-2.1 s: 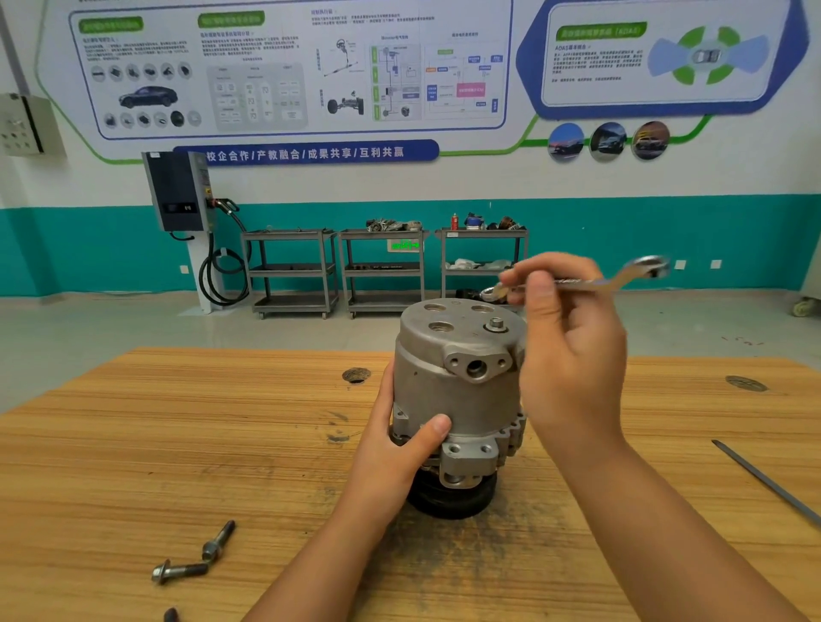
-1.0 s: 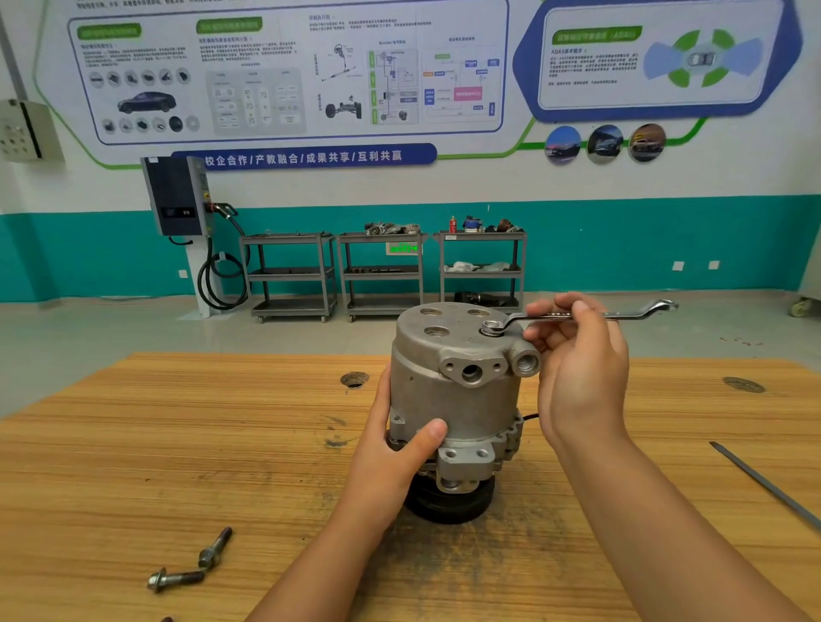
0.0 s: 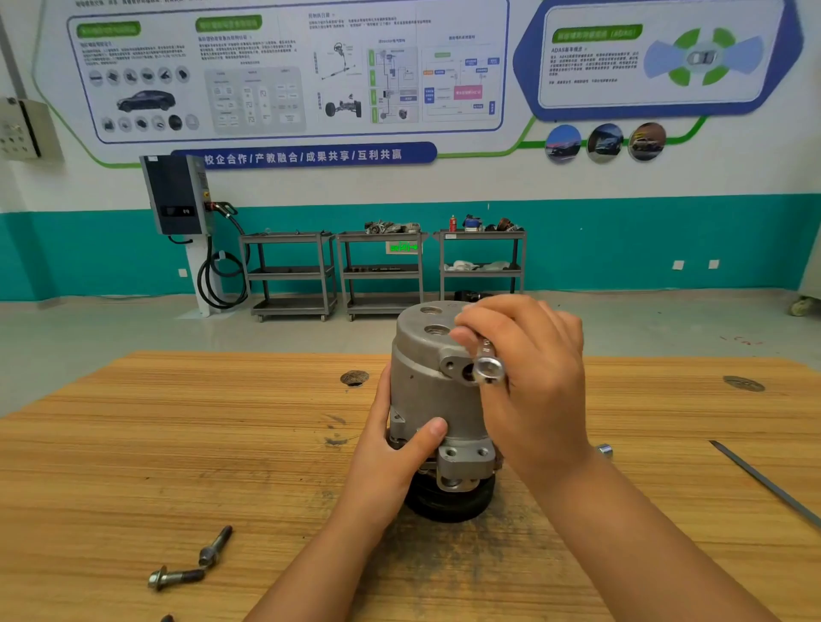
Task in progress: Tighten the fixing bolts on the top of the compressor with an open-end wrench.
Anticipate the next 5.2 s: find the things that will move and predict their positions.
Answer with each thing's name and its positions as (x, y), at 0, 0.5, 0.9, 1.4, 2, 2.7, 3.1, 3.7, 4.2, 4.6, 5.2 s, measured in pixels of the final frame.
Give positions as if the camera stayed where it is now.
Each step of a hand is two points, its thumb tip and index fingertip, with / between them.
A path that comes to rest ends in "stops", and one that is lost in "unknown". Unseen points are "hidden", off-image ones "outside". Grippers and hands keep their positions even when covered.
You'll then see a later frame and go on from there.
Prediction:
silver double-ended ring wrench: (488, 354) (584, 287) (569, 305) (584, 332) (482, 369) (588, 281) (569, 312) (586, 328) (532, 358) (459, 365) (572, 298)
right hand: (463, 318)/(463, 311) (580, 270)/(560, 278) (565, 295)/(554, 295) (582, 319)/(554, 324) (461, 346)/(455, 339) (597, 264)/(591, 250) (580, 301)/(574, 289) (613, 316)/(588, 315) (517, 326)/(482, 332) (459, 340)/(446, 340) (582, 284)/(571, 281)

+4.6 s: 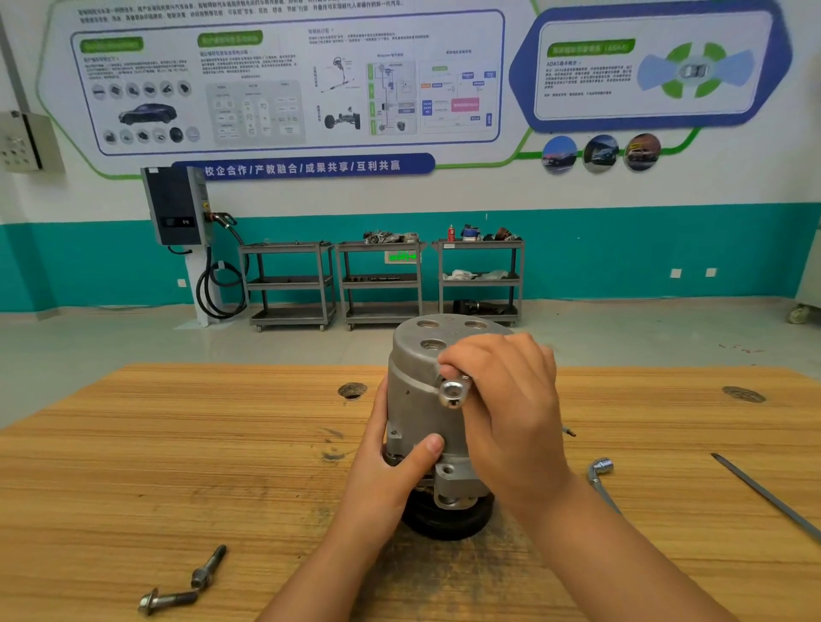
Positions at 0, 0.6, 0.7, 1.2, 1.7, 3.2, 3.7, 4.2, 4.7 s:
silver double-ended ring wrench: (455, 381) (568, 312) (568, 314) (554, 325) (575, 335) (578, 307) (565, 335) (560, 363) (448, 368)
right hand: (455, 355)/(443, 355) (578, 298)/(567, 296) (579, 302)/(570, 299) (567, 311)/(557, 305) (591, 326)/(580, 323) (577, 288)/(550, 300) (560, 324)/(551, 327) (541, 334)/(529, 354) (463, 341)/(456, 344)

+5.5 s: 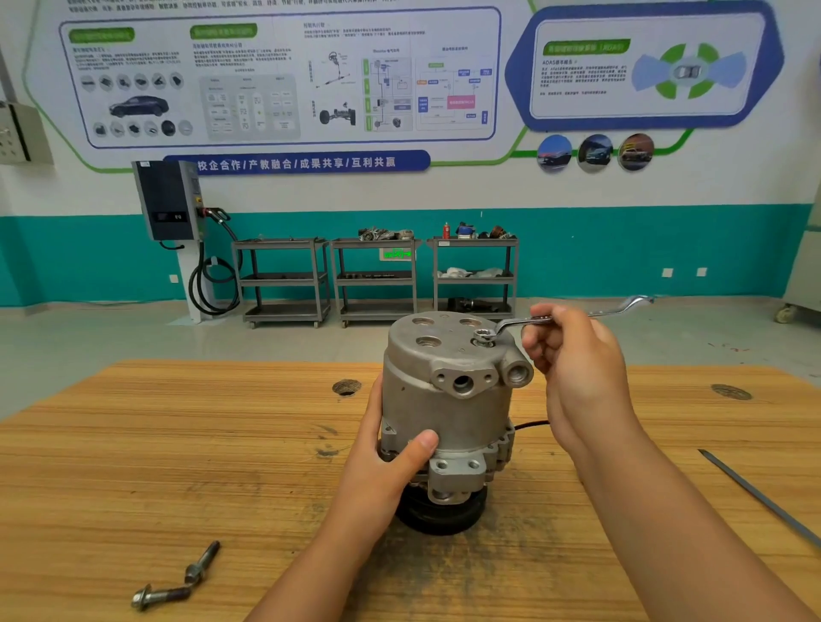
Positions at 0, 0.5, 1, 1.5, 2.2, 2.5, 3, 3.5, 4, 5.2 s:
silver double-ended ring wrench: (558, 318) (559, 327) (511, 379) (470, 369) (558, 319) (552, 321) (566, 342) (465, 376) (438, 354) (565, 351)
right hand: (552, 311)/(530, 308) (549, 319)/(530, 321) (483, 339)/(485, 357) (449, 335)/(456, 326) (552, 310)/(535, 308) (545, 311)/(531, 316) (552, 327)/(540, 340) (455, 341)/(472, 363) (463, 333)/(449, 333) (568, 335)/(535, 344)

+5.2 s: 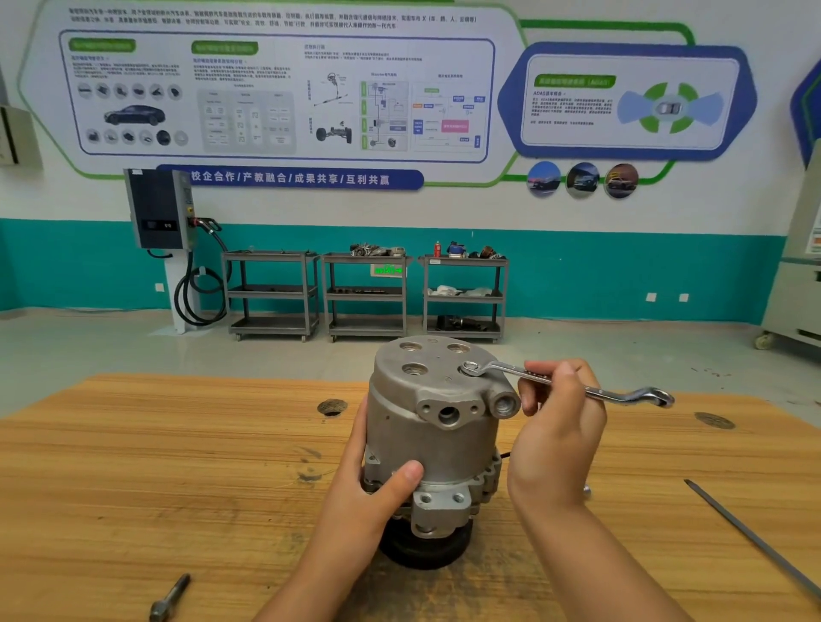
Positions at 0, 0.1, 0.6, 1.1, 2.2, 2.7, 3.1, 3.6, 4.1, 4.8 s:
silver double-ended ring wrench: (554, 382) (552, 386) (488, 403) (503, 362) (555, 369) (491, 394) (452, 374) (566, 323) (544, 348) (558, 368)
right hand: (557, 365)/(524, 373) (555, 365)/(522, 373) (452, 373)/(467, 380) (481, 346)/(474, 345) (544, 361)/(526, 361) (469, 356)/(475, 378) (463, 356)/(449, 360) (556, 302)/(535, 314) (544, 333)/(522, 344) (562, 347)/(532, 364)

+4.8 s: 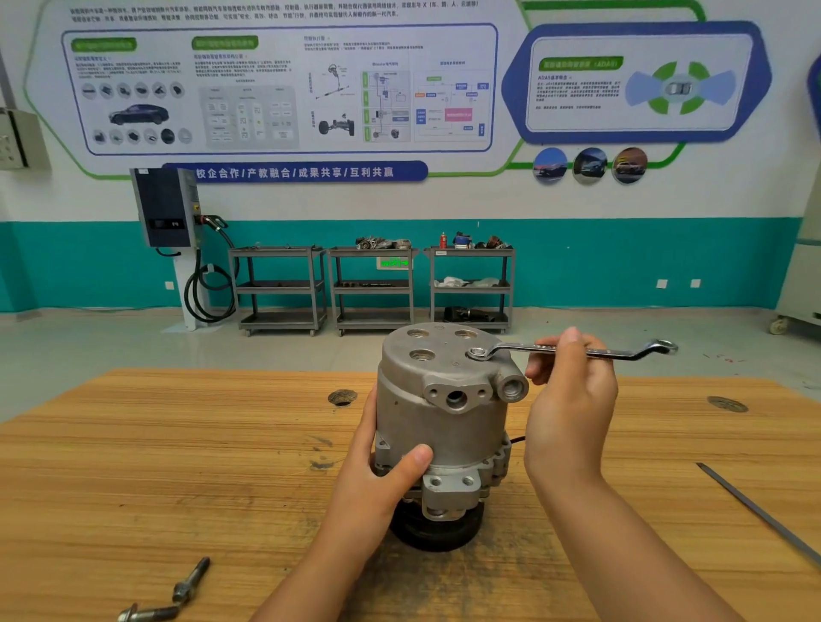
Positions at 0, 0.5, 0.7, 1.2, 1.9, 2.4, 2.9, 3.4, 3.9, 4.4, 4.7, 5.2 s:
silver double-ended ring wrench: (567, 350) (519, 374) (493, 376) (539, 346) (554, 338) (566, 350) (566, 353) (564, 352) (563, 332) (533, 355) (518, 353) (514, 351)
left hand: (429, 445)/(373, 376) (430, 448)/(378, 374) (430, 445)/(376, 373) (430, 446)/(377, 371) (434, 443)/(379, 374) (455, 452)/(386, 365) (447, 450)/(386, 370) (417, 453)/(378, 377) (410, 431)/(387, 400) (453, 462)/(393, 386) (416, 437)/(377, 384) (379, 508)/(329, 418)
right hand: (571, 330)/(541, 347) (489, 347)/(495, 359) (457, 346)/(482, 369) (487, 318)/(482, 319) (556, 320)/(536, 329) (563, 333)/(541, 342) (561, 335)/(543, 341) (562, 326)/(543, 335) (553, 315)/(519, 317) (512, 328)/(493, 337) (481, 339)/(473, 326) (483, 345)/(477, 337)

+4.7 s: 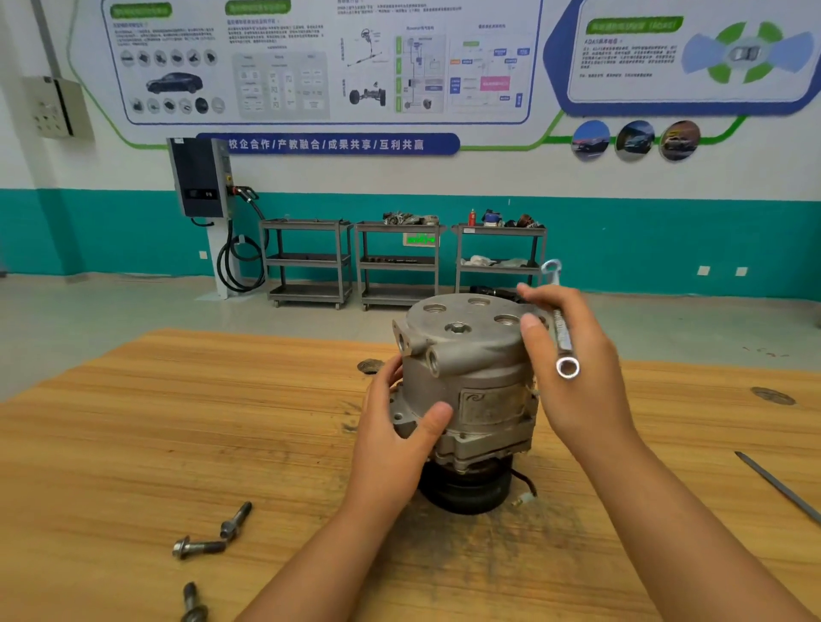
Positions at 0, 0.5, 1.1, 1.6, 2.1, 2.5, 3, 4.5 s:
silver double-ended ring wrench: (561, 326) (555, 325) (549, 330) (550, 333) (551, 331) (564, 337) (582, 338) (621, 314)
grey metal compressor: (467, 398) (470, 401) (470, 401) (470, 401) (470, 401) (471, 402) (485, 411) (490, 397)
steel flange bolt: (235, 521) (235, 521) (297, 491) (338, 471) (332, 471) (368, 344) (524, 293) (523, 314)
left hand: (452, 404)/(414, 350) (412, 469)/(365, 381) (299, 490)/(301, 466) (352, 472)/(345, 435) (337, 440)/(336, 437) (368, 326)/(373, 305) (536, 272)/(533, 245) (470, 342)/(436, 288)
right hand: (521, 311)/(514, 297) (522, 317)/(517, 309) (525, 318)/(512, 314) (526, 319)/(510, 315) (527, 320)/(511, 316) (534, 326)/(520, 327) (565, 329)/(536, 322) (595, 288)/(584, 281)

